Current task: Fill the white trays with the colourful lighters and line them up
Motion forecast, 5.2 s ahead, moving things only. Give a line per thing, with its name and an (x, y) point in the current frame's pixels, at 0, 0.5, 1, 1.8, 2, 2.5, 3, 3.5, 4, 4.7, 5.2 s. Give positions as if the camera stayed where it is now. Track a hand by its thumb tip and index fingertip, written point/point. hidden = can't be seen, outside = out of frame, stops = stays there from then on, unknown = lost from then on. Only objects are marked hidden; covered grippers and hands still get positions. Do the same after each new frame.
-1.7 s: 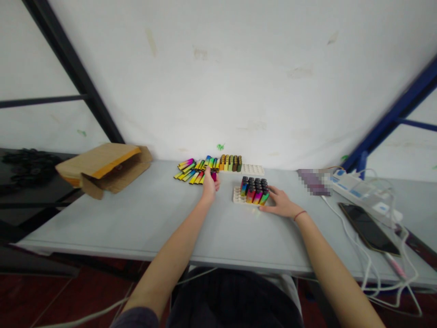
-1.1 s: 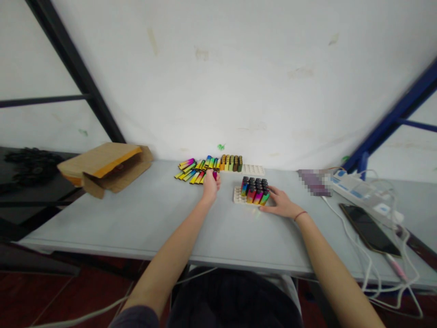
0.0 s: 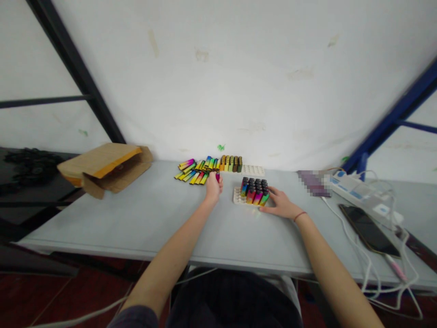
magenta and yellow lighter: (218, 178) (229, 179) (242, 191) stops
left hand: (215, 171)/(217, 180) (237, 178)/(235, 181) (246, 188)/(248, 186) (244, 187)/(244, 186) (222, 176)/(223, 176) (216, 177)/(213, 177) (220, 173)/(220, 174) (222, 171)/(224, 180) (218, 170)/(219, 181) (217, 168)/(221, 182) (220, 173)/(223, 182)

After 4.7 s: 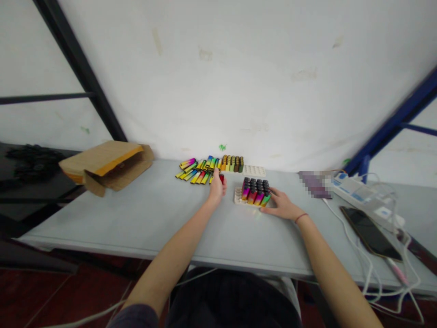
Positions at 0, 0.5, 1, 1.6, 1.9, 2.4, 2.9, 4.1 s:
red and yellow lighter: (222, 179) (224, 180) (240, 184) (245, 194) stops
amber and gold lighter: (216, 178) (216, 178) (216, 178) (216, 178) (216, 178) (216, 178) hidden (227, 175)
left hand: (218, 168)/(222, 182) (221, 173)/(224, 182) (246, 183)/(244, 182) (248, 195)/(249, 192) (248, 195)/(249, 191) (247, 196)/(247, 191) (230, 180)/(232, 179) (231, 175)/(229, 178)

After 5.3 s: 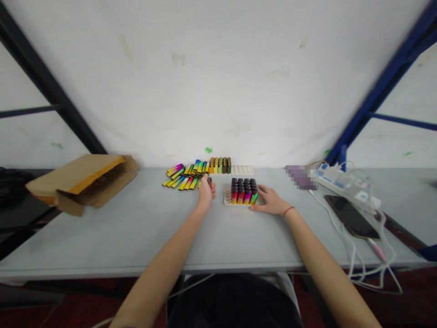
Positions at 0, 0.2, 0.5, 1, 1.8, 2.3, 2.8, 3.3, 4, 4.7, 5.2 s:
amber and gold lighter: (210, 183) (210, 183) (210, 183) (216, 180) (227, 186) stops
yellow-gold lighter: (200, 183) (200, 183) (200, 183) (200, 183) (200, 183) (203, 184) (205, 185) (209, 182) (208, 187) (211, 184) (211, 183)
left hand: (206, 173)/(209, 186) (205, 173)/(210, 187) (208, 176)/(210, 186) (221, 177)/(222, 180) (226, 185)/(229, 176) (210, 178)/(213, 172) (208, 185)/(209, 185) (207, 187)/(208, 183) (201, 170)/(209, 182) (208, 176)/(210, 187) (208, 175)/(210, 186)

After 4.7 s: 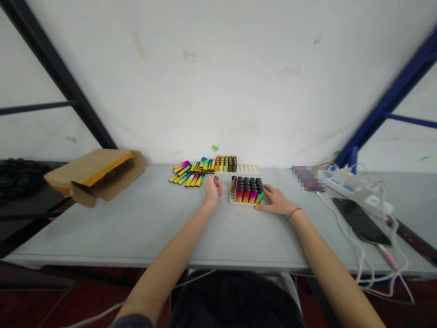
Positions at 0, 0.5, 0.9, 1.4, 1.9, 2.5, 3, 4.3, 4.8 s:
yellow-gold lighter: (216, 181) (216, 181) (221, 177) (230, 182) (232, 186) stops
green and yellow lighter: (199, 180) (199, 180) (199, 180) (199, 180) (199, 180) (206, 180) (210, 179) (213, 181) (213, 181)
left hand: (213, 174)/(216, 185) (214, 173)/(215, 184) (225, 172)/(225, 176) (233, 183)/(234, 181) (232, 184)/(233, 181) (204, 181)/(206, 182) (210, 181)/(212, 185) (209, 173)/(214, 182) (211, 170)/(214, 183)

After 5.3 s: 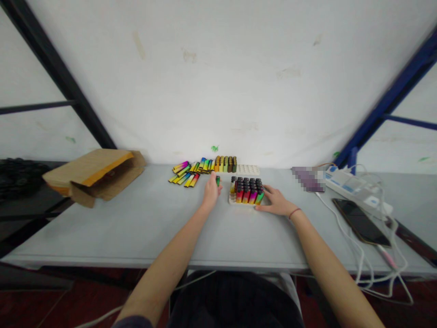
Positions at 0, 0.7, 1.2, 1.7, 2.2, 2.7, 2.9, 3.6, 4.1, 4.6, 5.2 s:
green and yellow lighter: (218, 181) (233, 184) (232, 190) stops
red and yellow lighter: (194, 180) (194, 180) (194, 180) (202, 181) (208, 182) (214, 182) (215, 183) (216, 182) (215, 182) (219, 181) (230, 189)
left hand: (215, 170)/(219, 182) (230, 183)/(229, 178) (233, 190)/(233, 184) (200, 178)/(202, 174) (209, 182)/(211, 185) (211, 168)/(215, 176) (209, 166)/(215, 174) (212, 172)/(215, 184) (212, 172)/(215, 184) (218, 168)/(220, 178) (233, 187)/(234, 184)

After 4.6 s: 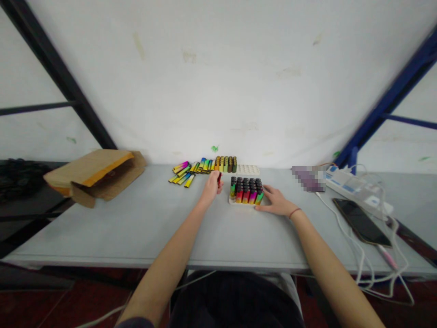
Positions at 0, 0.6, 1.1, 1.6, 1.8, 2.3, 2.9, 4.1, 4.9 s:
red and yellow lighter: (219, 181) (230, 189) (232, 192) stops
yellow gradient lighter: (189, 181) (189, 181) (189, 181) (189, 181) (194, 181) (204, 180) (211, 181) (212, 180) (226, 183)
left hand: (218, 168)/(220, 178) (233, 188)/(234, 184) (234, 191)/(232, 186) (233, 192)/(231, 184) (209, 175)/(210, 172) (204, 181)/(205, 182) (206, 164)/(212, 177) (209, 169)/(213, 182) (228, 181)/(229, 178)

